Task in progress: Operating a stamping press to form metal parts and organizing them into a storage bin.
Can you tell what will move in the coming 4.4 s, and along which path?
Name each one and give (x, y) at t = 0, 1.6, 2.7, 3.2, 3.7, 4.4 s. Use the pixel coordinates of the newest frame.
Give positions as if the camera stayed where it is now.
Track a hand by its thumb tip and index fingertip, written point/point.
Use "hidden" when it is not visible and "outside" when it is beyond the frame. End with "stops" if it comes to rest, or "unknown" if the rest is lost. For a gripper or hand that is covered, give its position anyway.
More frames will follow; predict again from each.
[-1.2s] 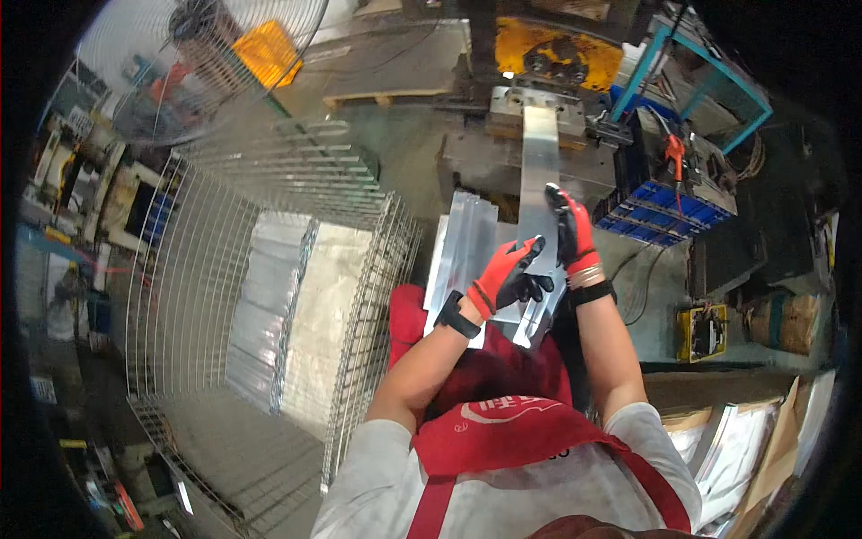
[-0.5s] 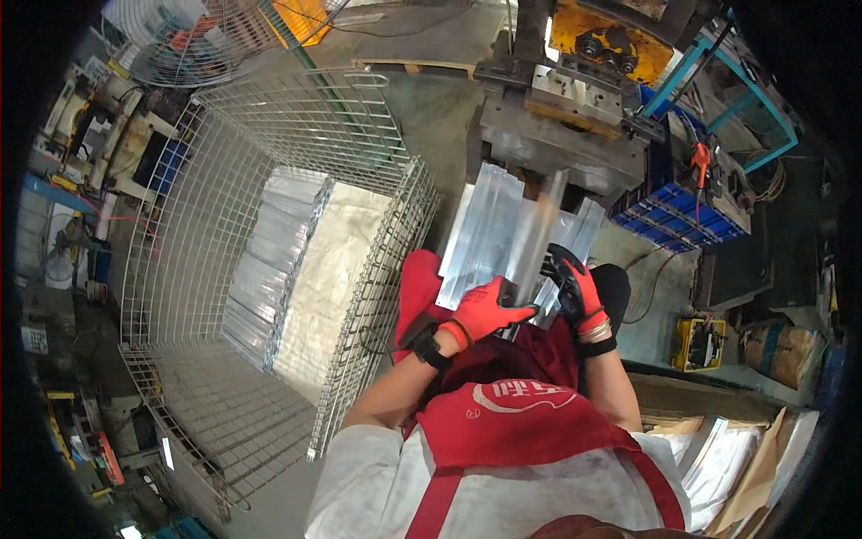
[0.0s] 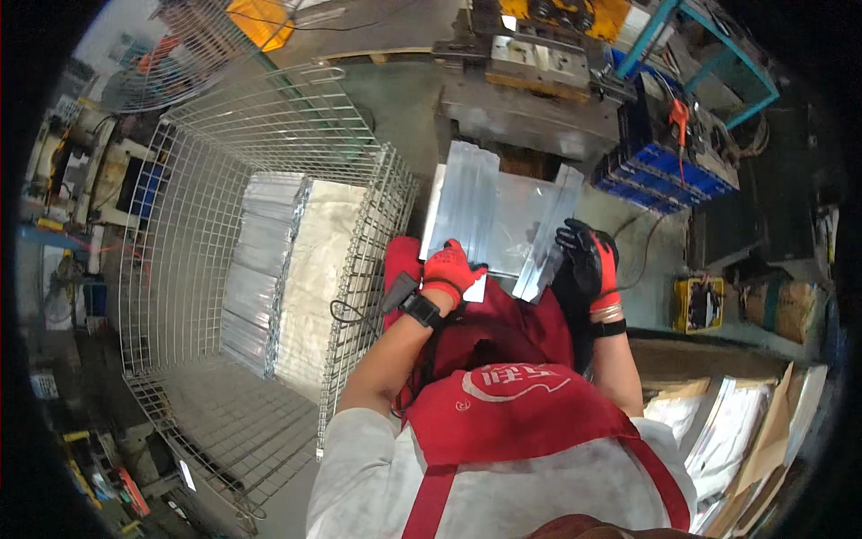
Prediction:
long flat silver metal strip: (550, 234) (568, 222) (542, 125) (544, 123) (544, 125) (537, 145)
left hand: (487, 271)/(452, 246) (518, 307)/(531, 287) (527, 183)/(536, 194) (530, 175)/(543, 186) (532, 178)/(544, 189) (505, 221)/(498, 220)
right hand: (586, 232)/(571, 226) (581, 240)/(567, 228) (550, 152)/(536, 141) (544, 150)/(535, 143) (547, 146)/(536, 142) (556, 167)/(587, 130)

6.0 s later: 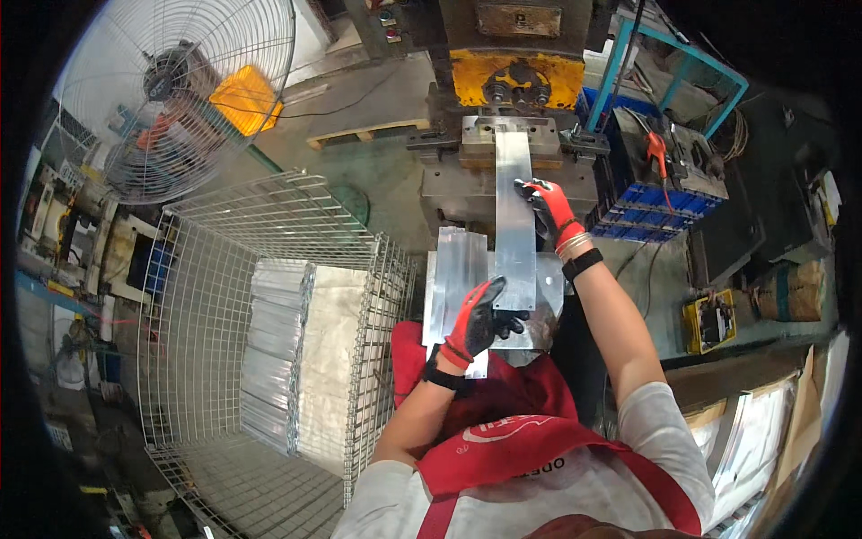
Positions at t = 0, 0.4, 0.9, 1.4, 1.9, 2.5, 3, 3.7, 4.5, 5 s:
long flat silver metal strip: (515, 220) (514, 212) (514, 212) (516, 211) (516, 210) (539, 258) (515, 301) (469, 306) hidden hidden
left hand: (495, 290)/(508, 280) (509, 260)/(517, 276) (509, 259)/(516, 275) (512, 259)/(522, 272) (511, 258)/(520, 270) (521, 322)/(529, 323) (498, 359)/(490, 358) (441, 340)/(421, 334) (463, 350)/(444, 340) (476, 354)/(460, 348)
right hand: (523, 187)/(516, 185) (530, 204)/(517, 202) (521, 211)/(526, 230) (524, 211)/(528, 229) (525, 210)/(526, 229) (564, 248)/(548, 246) (531, 303)/(522, 296) (510, 331)/(502, 337) (498, 333)/(498, 338) (494, 335)/(497, 344)

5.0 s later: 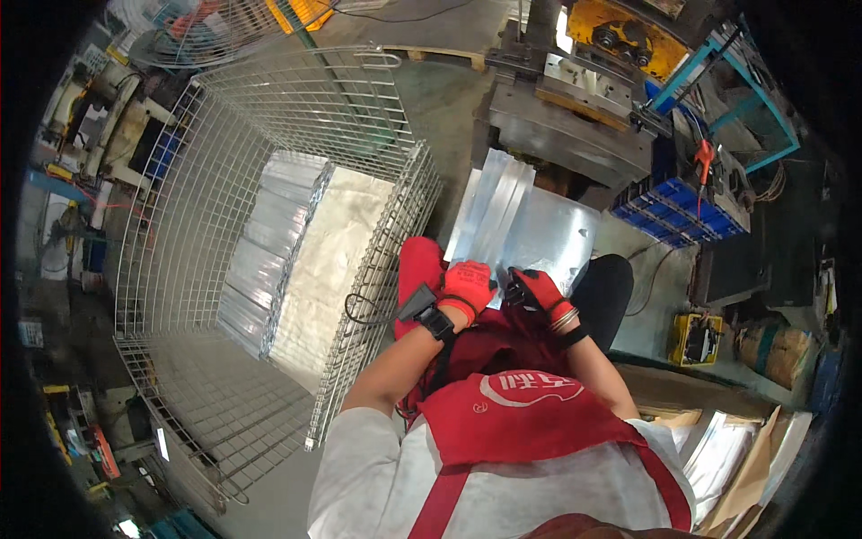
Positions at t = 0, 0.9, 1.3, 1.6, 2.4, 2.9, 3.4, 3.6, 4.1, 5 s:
stack of stamped silver metal strips: (493, 224) (496, 231) (492, 231) (495, 240) (541, 212) (517, 220) (520, 229) (526, 223) (539, 257) (422, 272)
left hand: (493, 284)/(479, 274) (463, 272)/(462, 269) (471, 277)/(482, 267) (470, 279)/(481, 279) (488, 282)/(500, 252) (492, 249)/(491, 219) (496, 256)/(497, 232) (499, 256)/(496, 237) (520, 299)/(524, 287) (427, 327)/(430, 303)
right hand: (514, 271)/(512, 282) (499, 282)/(499, 286) (510, 288)/(509, 288) (513, 280)/(510, 272) (559, 229)/(554, 218) (532, 246)/(538, 240) (530, 251)/(533, 238) (538, 248)/(544, 241) (570, 257)/(560, 245) (556, 231)/(513, 217)

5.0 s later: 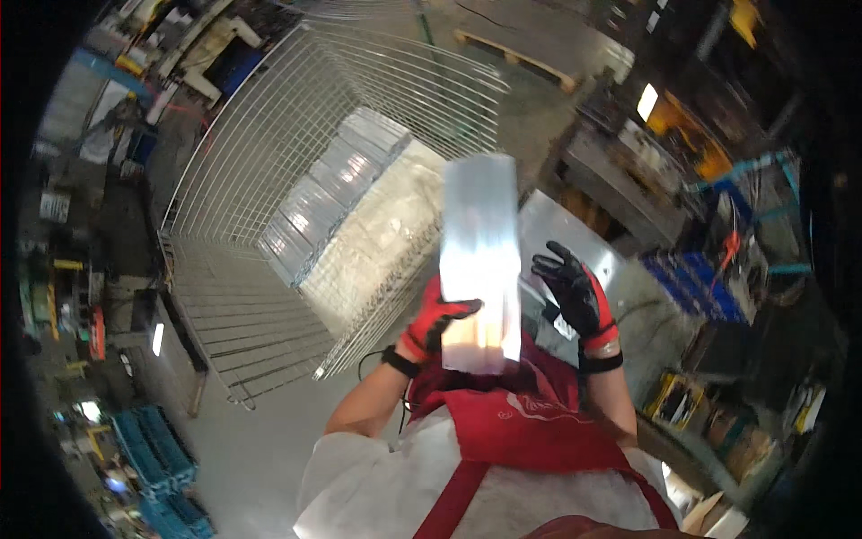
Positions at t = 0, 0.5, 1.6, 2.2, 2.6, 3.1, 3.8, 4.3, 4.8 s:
stack of stamped silver metal strips: (481, 263) (409, 320) (283, 414) (240, 362) (235, 315) (282, 237) (329, 160) (351, 152) (354, 154)
left hand: (472, 304)/(478, 287) (394, 356)/(409, 342) (320, 423)/(326, 413) (277, 374)/(286, 358) (276, 320)/(274, 304) (307, 249)/(321, 245) (347, 173)/(349, 174) (359, 163)/(364, 161) (363, 164)/(367, 165)
right hand: (584, 268)/(558, 245) (501, 384)/(485, 365) (349, 463)/(347, 448) (301, 404)/(304, 388) (329, 181)/(328, 179) (440, 42)/(443, 22) (393, 126)/(392, 111) (380, 159)/(381, 166) (383, 168)/(381, 176)

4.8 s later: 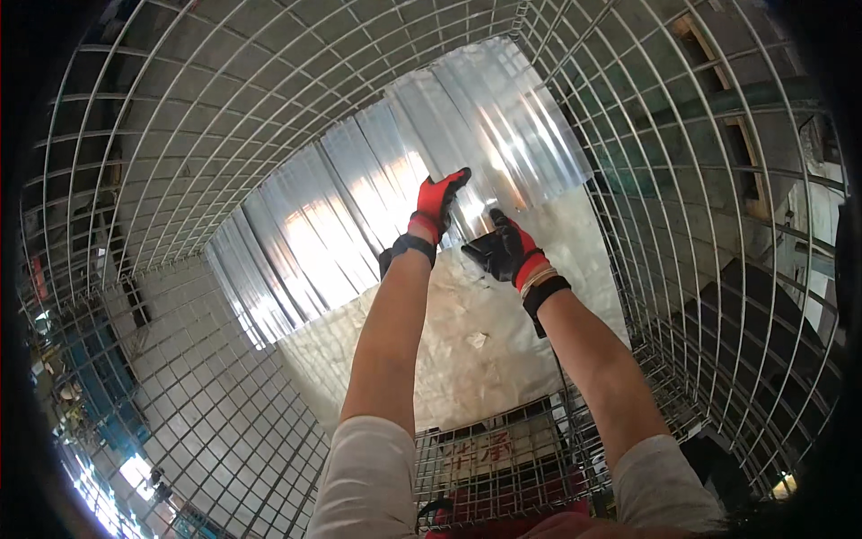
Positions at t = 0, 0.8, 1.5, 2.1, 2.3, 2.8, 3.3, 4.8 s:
stack of stamped silver metal strips: (447, 155) (449, 145) (443, 145) (429, 164) stops
left hand: (454, 175)/(460, 172) (488, 191)/(439, 168) (478, 192)/(436, 168) (459, 206)/(418, 189) (476, 296)/(439, 274) (499, 480)/(502, 452) (419, 526)/(422, 509) (459, 534)/(456, 516)
right hand: (496, 212)/(482, 222) (497, 219)/(487, 222) (507, 208)/(495, 206) (524, 221)/(511, 217) (526, 281)/(516, 279) (564, 532)/(552, 514) outside outside

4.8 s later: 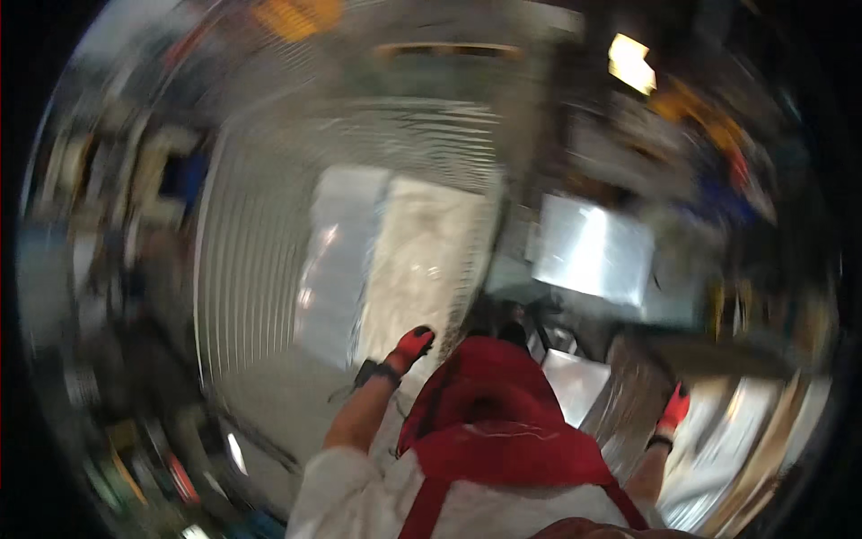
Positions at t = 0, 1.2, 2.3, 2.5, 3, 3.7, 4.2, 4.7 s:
left hand: (430, 332)/(434, 332) (384, 251)/(388, 250) (403, 244)/(406, 243) (395, 229)/(398, 229) (411, 226)/(415, 232) (430, 323)/(439, 320) (429, 372)/(435, 365) (453, 403)/(454, 397)
right hand: (677, 386)/(688, 383) (463, 66)/(462, 46) (488, 52)/(491, 29) (492, 53)/(494, 28) (478, 62)/(469, 42) (368, 247)/(359, 218) (533, 421)/(547, 412) (641, 430)/(662, 429)

